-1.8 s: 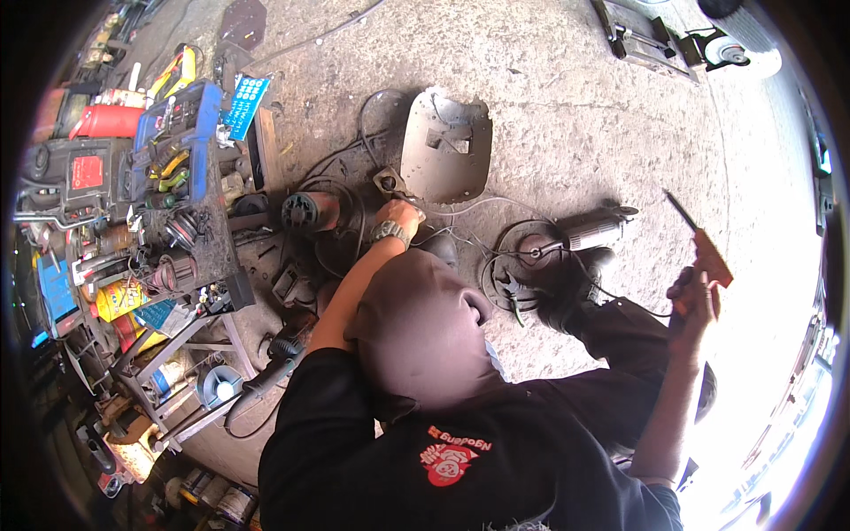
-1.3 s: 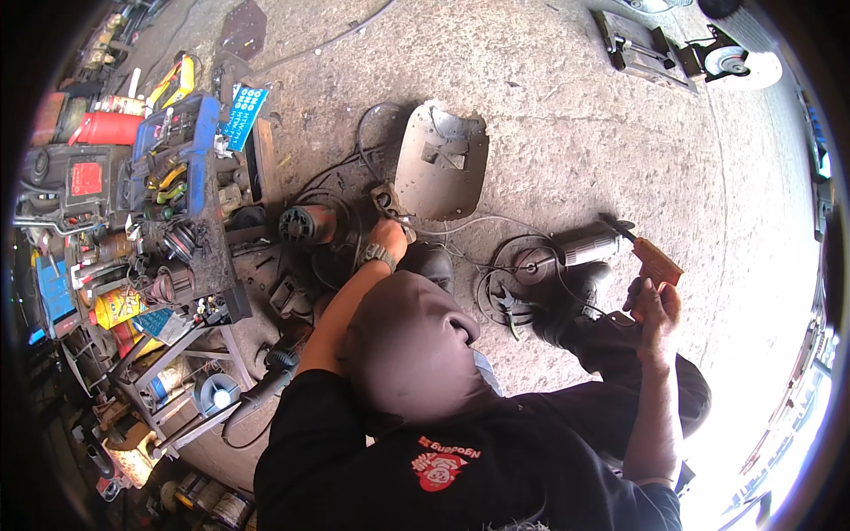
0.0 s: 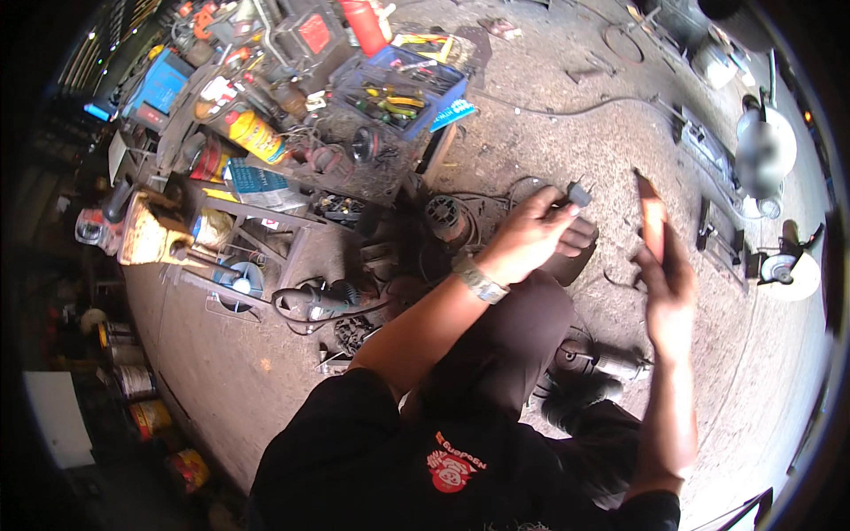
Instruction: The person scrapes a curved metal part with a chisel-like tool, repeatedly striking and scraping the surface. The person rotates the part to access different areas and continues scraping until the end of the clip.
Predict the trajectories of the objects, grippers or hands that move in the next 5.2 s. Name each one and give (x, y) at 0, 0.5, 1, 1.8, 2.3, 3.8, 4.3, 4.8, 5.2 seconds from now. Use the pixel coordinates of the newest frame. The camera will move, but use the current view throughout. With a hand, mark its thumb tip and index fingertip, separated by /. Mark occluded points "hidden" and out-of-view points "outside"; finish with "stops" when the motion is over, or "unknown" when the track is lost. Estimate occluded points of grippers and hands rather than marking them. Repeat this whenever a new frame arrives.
orange soldering gun: (652, 223) (455, 175) (381, 200) (373, 185) stops
curved gray shell with rectangular window (welding mask): (571, 255) (571, 255) (571, 255) (571, 255) (571, 255) (523, 188) (515, 170) (524, 138) (569, 90)
gray angle grinder: (615, 360) (615, 360) (615, 360) (615, 360) (615, 360) (587, 281) (576, 283) stops
dark-handled pliers: (537, 377) (537, 377) (537, 377) (537, 377) (537, 377) (537, 377) (537, 377) (550, 381) (580, 327)
left hand: (569, 208)/(578, 204) (481, 198)/(476, 192) (380, 211)/(388, 204) (368, 195)/(356, 194) (472, 243)/(472, 230) (484, 208)/(480, 212) (474, 192)/(476, 193) (475, 176)/(476, 162) (522, 135)/(530, 134)
right hand: (645, 256)/(655, 221) (491, 231)/(488, 181) (612, 317)/(617, 304) (599, 340)/(604, 328) (639, 324)/(647, 307) (560, 305)/(575, 305) (546, 388)/(548, 382) (554, 389)/(557, 383) (569, 338)/(574, 339)

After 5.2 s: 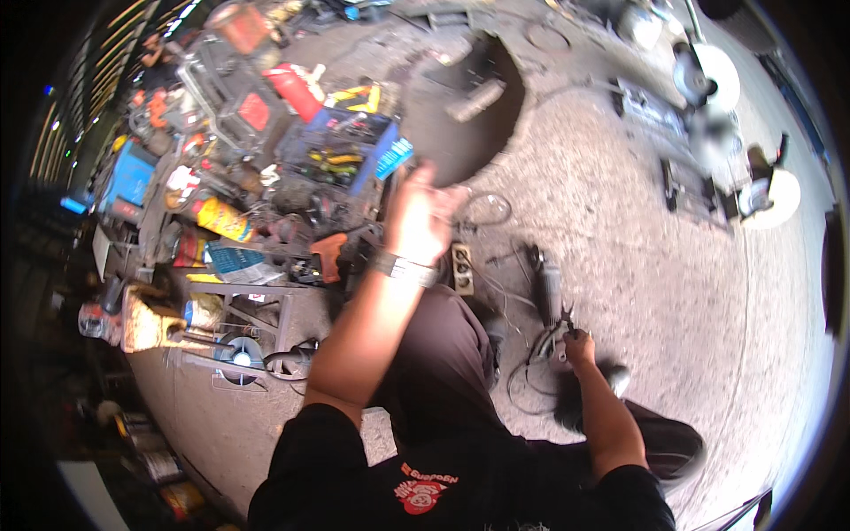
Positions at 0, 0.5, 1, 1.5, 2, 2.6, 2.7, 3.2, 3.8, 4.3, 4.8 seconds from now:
curved gray shell with rectangular window (welding mask): (465, 109) (537, 142) (624, 198) (613, 258) (609, 256) (594, 275) (583, 278) (565, 270) (592, 293) (601, 298) (603, 297)
dark-handled pliers: (567, 324) (539, 260) (488, 256) stops
left hand: (432, 167)/(443, 163) (510, 203)/(510, 199) (568, 242)/(569, 247) (575, 256)/(574, 255) (567, 248)/(570, 252) (601, 284)/(591, 250) (605, 286)/(601, 260) (575, 265)/(578, 256) (604, 272)/(607, 261) (612, 286)/(616, 274) (613, 288)/(615, 274)
right hand: (560, 337)/(565, 336) (518, 273)/(525, 266) (672, 257)/(652, 238) (651, 301)/(652, 283) (630, 301)/(628, 286) (624, 305)/(629, 292) (613, 307)/(623, 293) (577, 324)/(609, 293) (638, 317)/(628, 317) (644, 324)/(630, 322) (646, 323)/(631, 320)

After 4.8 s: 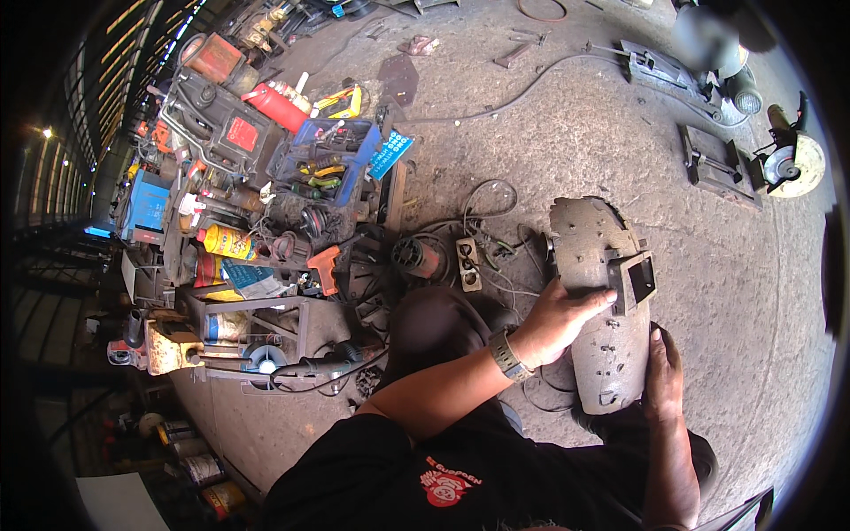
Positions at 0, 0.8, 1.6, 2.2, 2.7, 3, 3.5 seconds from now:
left hand: (611, 299)/(615, 281) (616, 292)/(617, 278) (618, 274)/(619, 268) stops

